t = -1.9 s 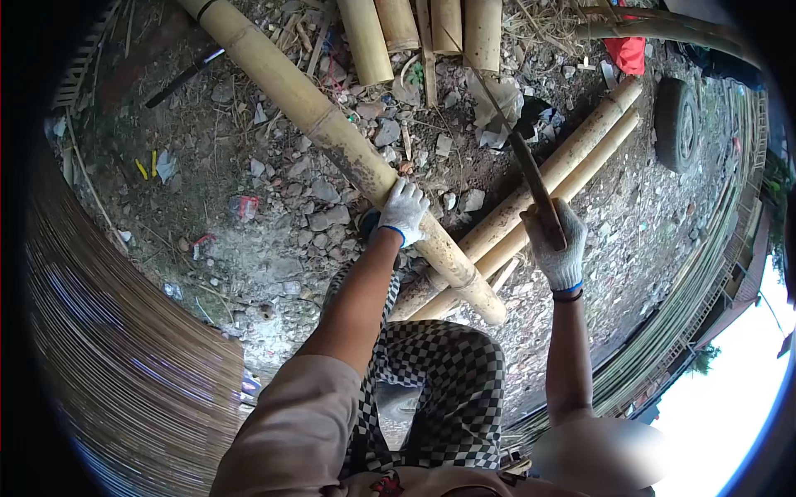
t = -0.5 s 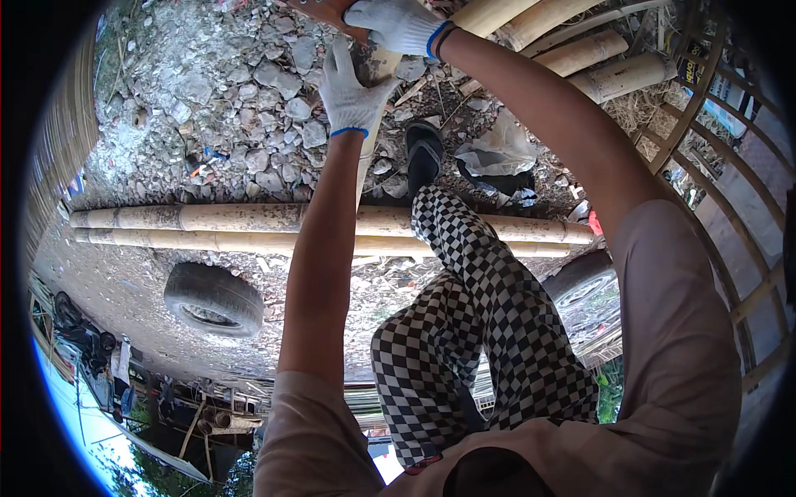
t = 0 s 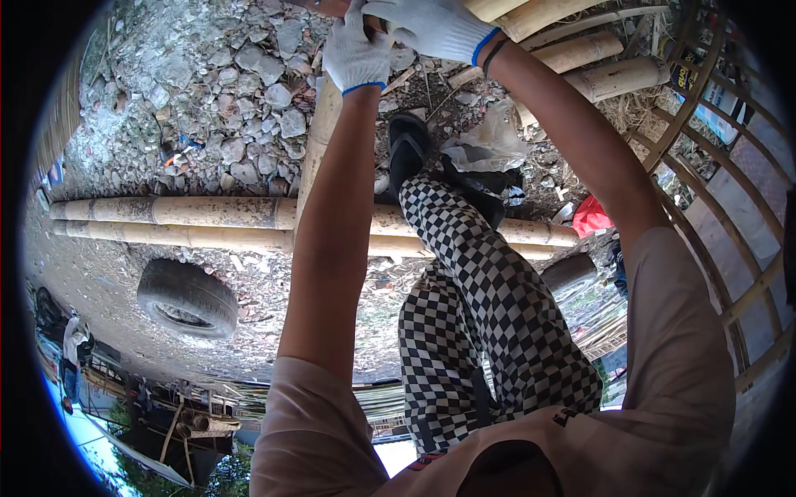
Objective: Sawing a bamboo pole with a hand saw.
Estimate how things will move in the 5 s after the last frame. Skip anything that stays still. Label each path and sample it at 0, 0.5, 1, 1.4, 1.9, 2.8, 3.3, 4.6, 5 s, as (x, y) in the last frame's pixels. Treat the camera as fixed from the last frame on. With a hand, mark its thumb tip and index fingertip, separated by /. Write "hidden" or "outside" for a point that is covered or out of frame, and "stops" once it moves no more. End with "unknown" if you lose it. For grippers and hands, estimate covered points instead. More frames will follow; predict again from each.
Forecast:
hand saw with wooden handle: (326, 6) (348, 4) (369, 16) (373, 21) (368, 14) (360, 3) outside outside outside
crumpled black and clear plastic bags: (485, 159) (485, 159) (484, 169) (479, 165) (473, 167) (483, 153) (477, 158) (170, 30) (123, 76)
left hand: (384, 17)/outside (375, 12)/outside (373, 13)/outside (375, 12)/outside (368, 14)/outside (388, 10)/outside (389, 13)/(364, 2) (412, 25)/(393, 9) (402, 6)/outside
right hand: (389, 23)/(367, 6) (486, 200)/(486, 154) (446, 147)/(455, 124) (450, 137)/(453, 129) (476, 146)/(473, 142) (469, 176)/(486, 157) (495, 159)/(488, 144) (187, 12)/outside (142, 28)/(148, 12)

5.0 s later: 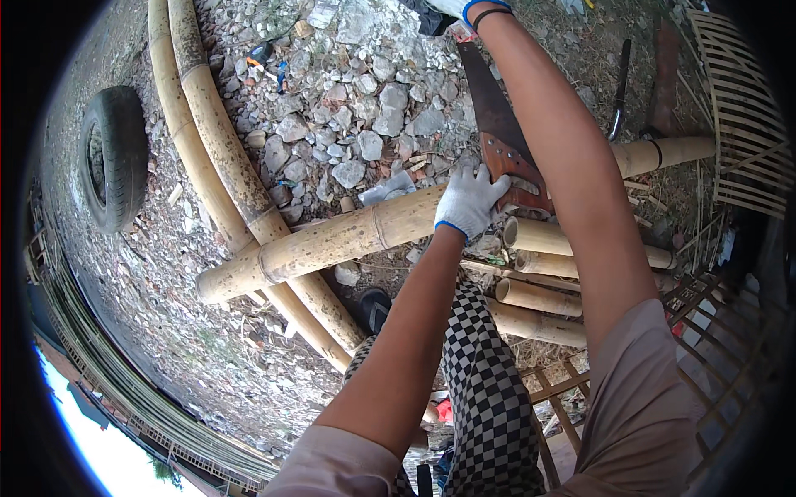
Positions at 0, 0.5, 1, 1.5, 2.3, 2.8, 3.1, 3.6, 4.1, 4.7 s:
hand saw with wooden handle: (500, 130) (501, 137) (497, 123) (507, 141) (396, 252) (400, 241) (403, 258) (399, 293) (397, 304) (397, 316)
long thick bamboo pole: (485, 199) (485, 199) (426, 198) (402, 199) (417, 195) (421, 193) (423, 200) (417, 210) (421, 199) (421, 202)
crumpled black and clear plastic bags: (432, 15) (399, 141) (371, 287) (371, 287) (371, 287) (371, 287) (371, 287) hidden hidden hidden
left hand: (502, 199)/(504, 177) (501, 201)/(504, 179) (466, 206)/(475, 156) (372, 208)/(348, 180) (348, 229)/(339, 182) (351, 228)/(344, 180) (360, 234)/(353, 189) (370, 218)/(348, 186) (373, 201)/(348, 187) (372, 202)/(349, 187)
right hand: outside (518, 200)/(516, 177) (519, 169)/(520, 157) (509, 168)/(520, 158) (413, 293)/(413, 290) (412, 289)/(413, 282) (413, 295)/(413, 290) (414, 331)/(414, 325) (413, 347)/(415, 340) (416, 361)/(417, 355)

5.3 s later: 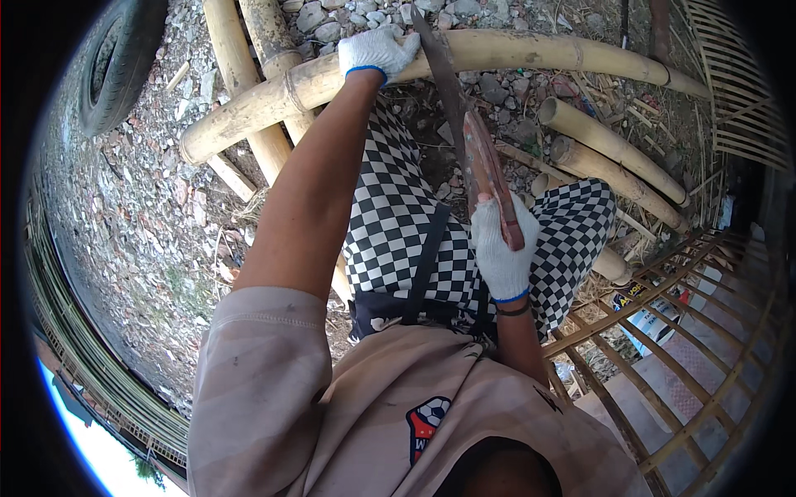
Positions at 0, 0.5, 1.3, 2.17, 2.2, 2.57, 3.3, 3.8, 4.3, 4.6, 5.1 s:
hand saw with wooden handle: (463, 118) (465, 130) (451, 120) (454, 126) (449, 117) (455, 122) (440, 32) (447, 33) (447, 43) (446, 58) (451, 31)
long thick bamboo pole: (470, 50) (463, 45) (461, 46) (456, 44) (456, 44) (460, 46) (479, 42) (480, 43) (481, 45) (473, 40) (485, 39)
left hand: (419, 37)/(388, 39) (409, 30)/(381, 32) (410, 27)/(373, 37) (407, 19)/(370, 30) (407, 18)/(368, 30) (413, 15)/(372, 23) (401, 67)/(400, 26) (409, 65)/(403, 32) (404, 69)/(400, 35) (396, 67)/(390, 31) (408, 63)/(403, 26)
right hand: (477, 190)/(476, 186) (480, 205)/(478, 198) (455, 180)/(455, 178) (452, 165)/(453, 154) (456, 174)/(455, 160) (459, 168)/(454, 166) (439, 59)/(441, 77) (440, 48)/(441, 66) (445, 69)/(441, 86) (450, 105)/(444, 121) (448, 50)/(444, 73)

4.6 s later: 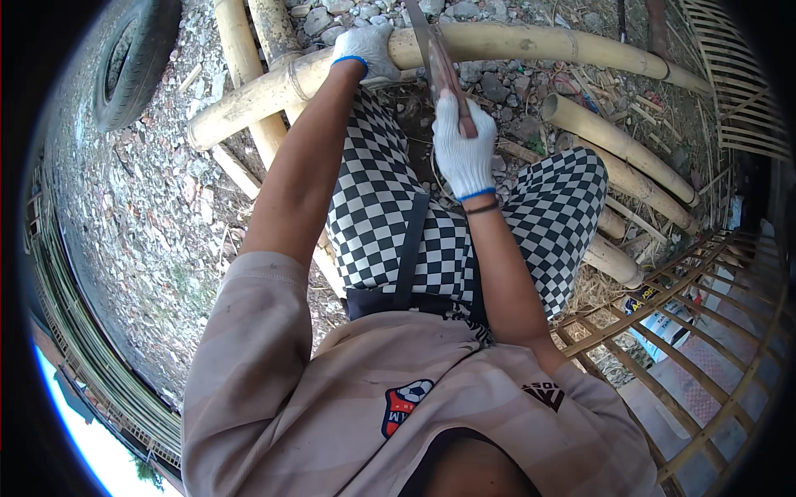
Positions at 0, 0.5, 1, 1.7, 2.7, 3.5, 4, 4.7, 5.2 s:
hand saw with wooden handle: (435, 52) (440, 27) (443, 12) (442, 109) (445, 71) (443, 111) (442, 102) (427, 45) (428, 64)
long thick bamboo pole: (466, 41) (479, 40) (493, 40) (452, 41) (466, 42) (454, 41) (453, 40) (467, 36) (452, 38)
left hand: (394, 70)/(388, 36) (405, 65)/(400, 31) (408, 63)/(404, 27) (379, 71)/(378, 29) (391, 70)/(390, 29) (383, 72)/(382, 27) (381, 75)/(381, 29) (391, 58)/(388, 23) (388, 63)/(379, 24)
right hand: (441, 95)/(438, 113) (436, 44)/(436, 68) (444, 24)/(442, 49) (458, 172)/(452, 166) (460, 116)/(450, 137) (459, 175)/(450, 189) (460, 158)/(449, 173) (433, 68)/(429, 92) (435, 98)/(432, 116)

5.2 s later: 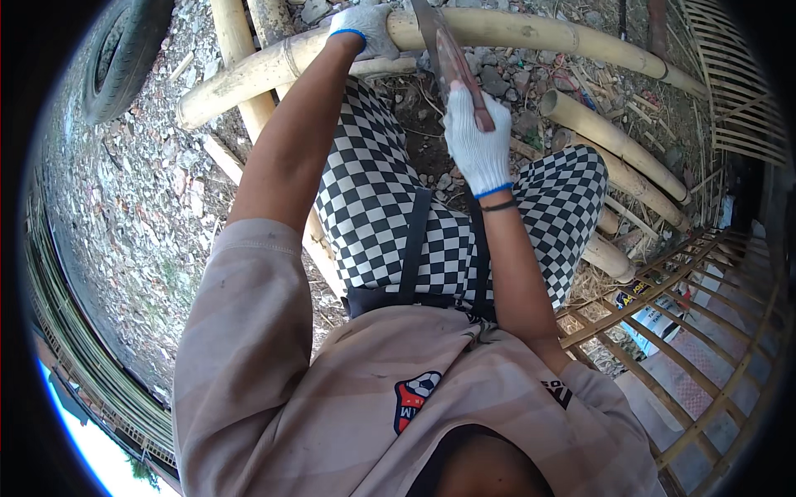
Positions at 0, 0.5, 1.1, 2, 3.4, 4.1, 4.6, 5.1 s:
hand saw with wooden handle: (444, 52) (458, 90) (447, 40) (447, 86) (442, 80) (443, 23) (442, 59) (451, 91)
long thick bamboo pole: (465, 27) (468, 28) (474, 22) (454, 27) (450, 22) (472, 25) (453, 24) (454, 25)
left hand: (397, 48)/(389, 8) (403, 53)/(398, 7) (398, 48)/(391, 8) (388, 56)/(385, 15) (389, 55)/(383, 15) (406, 50)/(399, 14) (399, 44)/(385, 14) (394, 52)/(379, 22)
right hand: (451, 87)/(445, 105) (469, 150)/(461, 153) (457, 77)/(449, 97) (464, 146)/(453, 161) (461, 140)/(447, 157) (447, 41)/(441, 66) (452, 93)/(443, 108) (467, 143)/(456, 163)

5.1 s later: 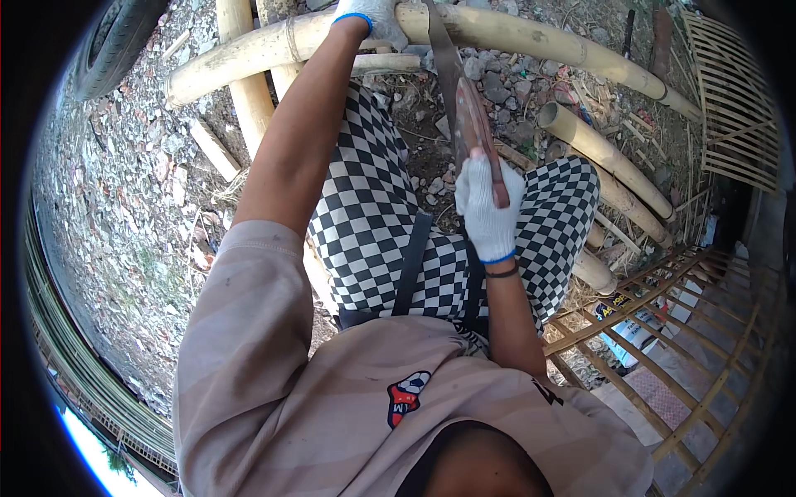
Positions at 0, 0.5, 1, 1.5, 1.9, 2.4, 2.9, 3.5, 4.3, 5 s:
hand saw with wooden handle: (460, 93) (472, 121) (452, 18) (444, 30) (465, 35) outside (461, 18) (468, 105) (454, 53) (473, 18)
long thick bamboo pole: (465, 26) (471, 32) (479, 30) (470, 22) (479, 27) (498, 29) (487, 28) (468, 25) (472, 26) (495, 22)
left hand: (400, 46)/(387, 14) (408, 49)/(392, 22) (397, 44)/(400, 1) (397, 38)/(402, 1) (407, 39)/(409, 5) (416, 38)/(420, 1) (415, 41)/(418, 3) (410, 48)/(411, 9) (405, 46)/(404, 9) (424, 39)/(418, 3)
right hand: (473, 148)/(457, 168) (483, 178)/(468, 183) (454, 39)/(446, 59) (428, 82)/(428, 86) (460, 74)/(451, 95) (464, 6)/(458, 35) (464, 41)/(453, 67) (492, 161)/(468, 181) (457, 86)/(445, 109) (469, 27)/(458, 54)

